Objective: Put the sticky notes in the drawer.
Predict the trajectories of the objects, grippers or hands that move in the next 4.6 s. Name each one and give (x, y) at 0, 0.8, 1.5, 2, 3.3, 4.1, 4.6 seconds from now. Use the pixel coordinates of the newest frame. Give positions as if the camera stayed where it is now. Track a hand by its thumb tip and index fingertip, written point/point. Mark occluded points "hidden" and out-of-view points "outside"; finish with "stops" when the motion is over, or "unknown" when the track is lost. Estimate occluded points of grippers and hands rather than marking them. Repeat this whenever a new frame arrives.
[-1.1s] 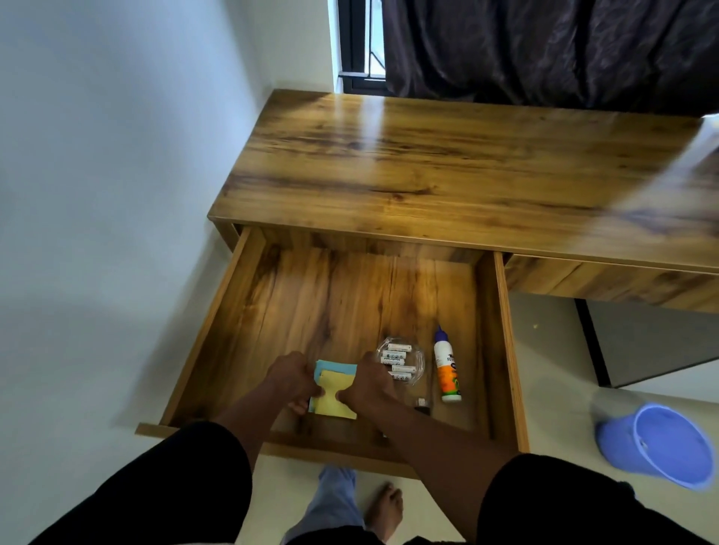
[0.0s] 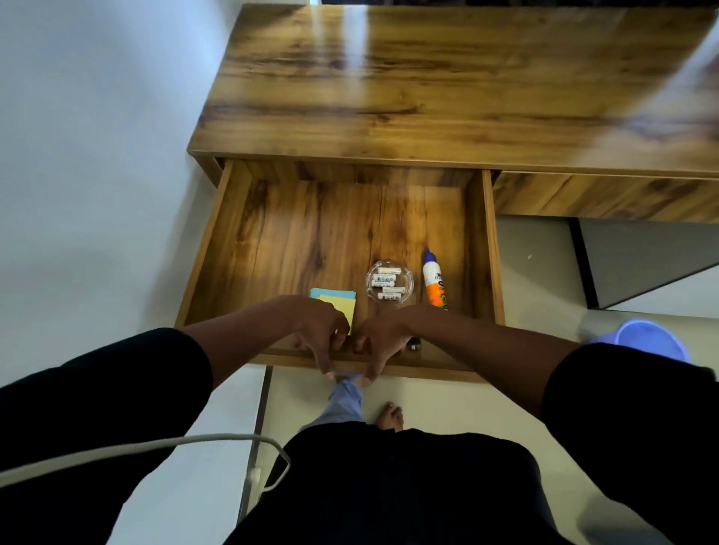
wooden desk drawer: (346, 270) (348, 243) (346, 206) (342, 199) (344, 171) (330, 161) (325, 165)
left hand: (333, 380)/(331, 349) (340, 333)/(341, 306) (351, 244)/(361, 169) (353, 225)/(355, 142) (354, 156)/(357, 154) (334, 177)/(344, 172) (368, 155)/(363, 149)
right hand: (363, 382)/(359, 352) (367, 339)/(364, 317) (372, 250)/(375, 180) (375, 229)/(385, 144) (384, 166)/(379, 144) (393, 173)/(386, 161) (385, 153)/(390, 149)

